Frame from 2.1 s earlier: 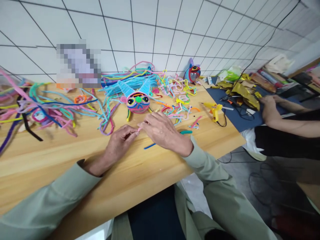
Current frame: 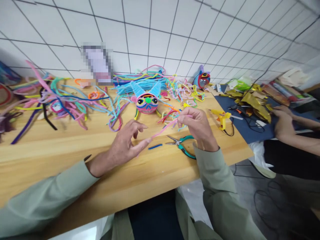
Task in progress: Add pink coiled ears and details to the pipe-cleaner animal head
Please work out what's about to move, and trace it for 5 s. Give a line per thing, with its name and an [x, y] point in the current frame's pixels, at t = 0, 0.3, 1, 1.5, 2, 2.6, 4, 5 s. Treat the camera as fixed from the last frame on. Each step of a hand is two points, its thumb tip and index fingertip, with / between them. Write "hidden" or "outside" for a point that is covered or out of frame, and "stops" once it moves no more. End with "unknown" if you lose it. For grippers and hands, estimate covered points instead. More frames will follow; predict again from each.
long pink pipe cleaner: [167, 127] [149, 151] [166, 153] [167, 154] [163, 157] [158, 148] [157, 160] [156, 161]
teal-handled pliers: [181, 143] [181, 143] [181, 143] [181, 143] [181, 143] [181, 143] [158, 148] [157, 147]
left hand: [149, 138]/[146, 133] [155, 140]/[151, 142] [147, 135]/[142, 141] [145, 135]/[144, 137] [145, 138]/[141, 142] [146, 133]/[143, 138] [154, 150]/[155, 146] [155, 150]/[156, 149]
right hand: [175, 117]/[179, 121] [150, 136]/[157, 137] [149, 136]/[152, 141] [150, 136]/[153, 140] [148, 140]/[150, 144] [159, 138]/[159, 137] [167, 152]/[164, 138] [164, 152]/[163, 137]

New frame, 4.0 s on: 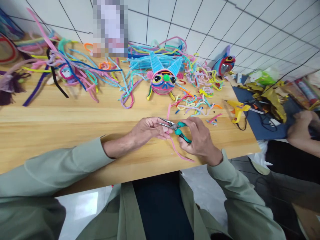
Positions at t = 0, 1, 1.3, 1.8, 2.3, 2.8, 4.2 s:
long pink pipe cleaner: [173, 141] [171, 141] [171, 141] [171, 138] [172, 138] [171, 138] [172, 156]
teal-handled pliers: [177, 129] [176, 128] [176, 127] [173, 128] [174, 129] [175, 130] [194, 129]
left hand: [172, 130]/[169, 128] [173, 130]/[171, 131] [171, 129]/[170, 129] [172, 128]/[167, 128] [171, 130]/[167, 129] [173, 130]/[167, 134] [180, 143]/[173, 147]
right hand: [180, 135]/[180, 121] [177, 135]/[179, 120] [177, 135]/[180, 119] [173, 135]/[176, 119] [173, 136]/[176, 120] [175, 137]/[177, 123] [203, 129]/[183, 130]

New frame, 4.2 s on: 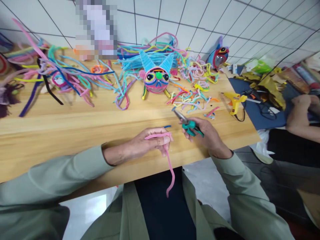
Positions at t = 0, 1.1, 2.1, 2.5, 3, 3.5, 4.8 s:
long pink pipe cleaner: [168, 153] [152, 146] [162, 142] [160, 135] [165, 122] [162, 122] [165, 139]
teal-handled pliers: [188, 124] [186, 121] [226, 121] [221, 120] stops
left hand: [174, 140]/[170, 144] [166, 123]/[158, 131] [169, 133]/[161, 133] [167, 128]/[159, 130] [159, 113]/[160, 118] [162, 120]/[158, 125] [158, 123]/[155, 124]
right hand: [197, 123]/[179, 126] [186, 127]/[184, 124] [205, 124]/[210, 117] [158, 140]/[160, 145] [171, 127]/[173, 134] [166, 124]/[168, 133] [165, 127]/[167, 133]

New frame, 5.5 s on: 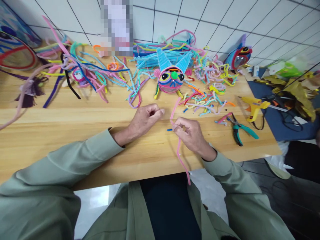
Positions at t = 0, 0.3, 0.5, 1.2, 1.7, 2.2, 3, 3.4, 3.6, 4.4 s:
long pink pipe cleaner: [179, 143] [175, 143] [175, 141] [171, 137] [193, 126] [176, 130] [189, 123] [181, 124] [174, 125] [175, 124]
left hand: [164, 112]/[156, 116] [175, 116]/[166, 121] [171, 110]/[161, 116] [182, 134]/[168, 140] [178, 138]/[173, 144] [175, 132]/[171, 138] [169, 116]/[169, 117] [170, 129]/[169, 132] [168, 127]/[168, 130] [167, 126]/[166, 125]
right hand: [174, 126]/[179, 133] [170, 126]/[176, 133] [168, 125]/[176, 134] [179, 115]/[181, 122] [211, 102]/[209, 113] [180, 134]/[177, 130] [199, 121]/[196, 126] [188, 119]/[186, 124] [178, 123]/[176, 125] [182, 120]/[180, 125]

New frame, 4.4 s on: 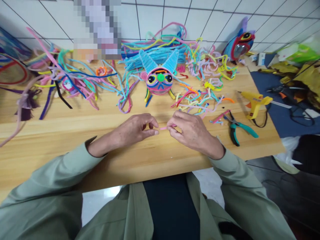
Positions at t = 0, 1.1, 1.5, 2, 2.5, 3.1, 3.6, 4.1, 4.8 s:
long pink pipe cleaner: [165, 129] [162, 124] [151, 119] [154, 120] [155, 121] [149, 112] [154, 122] [149, 114] [152, 115]
left hand: [157, 131]/[156, 130] [160, 123]/[154, 127] [148, 114]/[146, 119] [148, 118]/[147, 121] [152, 121]/[147, 125] [142, 106]/[147, 111] [146, 122]/[148, 123] [144, 111]/[144, 114] [147, 114]/[147, 114]
right hand: [171, 124]/[169, 130] [168, 124]/[168, 132] [154, 120]/[156, 129] [162, 120]/[162, 126] [162, 121]/[163, 127] [152, 115]/[157, 121] [160, 121]/[162, 126] [151, 113]/[155, 120] [152, 115]/[156, 119]

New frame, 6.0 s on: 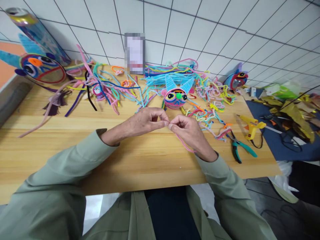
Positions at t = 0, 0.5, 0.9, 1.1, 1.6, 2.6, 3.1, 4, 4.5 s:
long pink pipe cleaner: [181, 141] [177, 141] [177, 141] [179, 142] [178, 142] [188, 142] [188, 142] [182, 140] [186, 142]
left hand: [166, 123]/[166, 126] [170, 117]/[166, 120] [169, 110]/[166, 117] [168, 121]/[166, 121] [173, 117]/[165, 120] [181, 121]/[172, 122] [183, 115]/[177, 120] [183, 116]/[173, 120] [182, 124]/[175, 124]
right hand: [168, 125]/[170, 129] [168, 121]/[172, 127] [167, 120]/[173, 126] [167, 124]/[173, 129] [168, 121]/[173, 127] [176, 123]/[180, 128] [179, 122]/[185, 129] [174, 121]/[179, 127] [176, 124]/[180, 129]

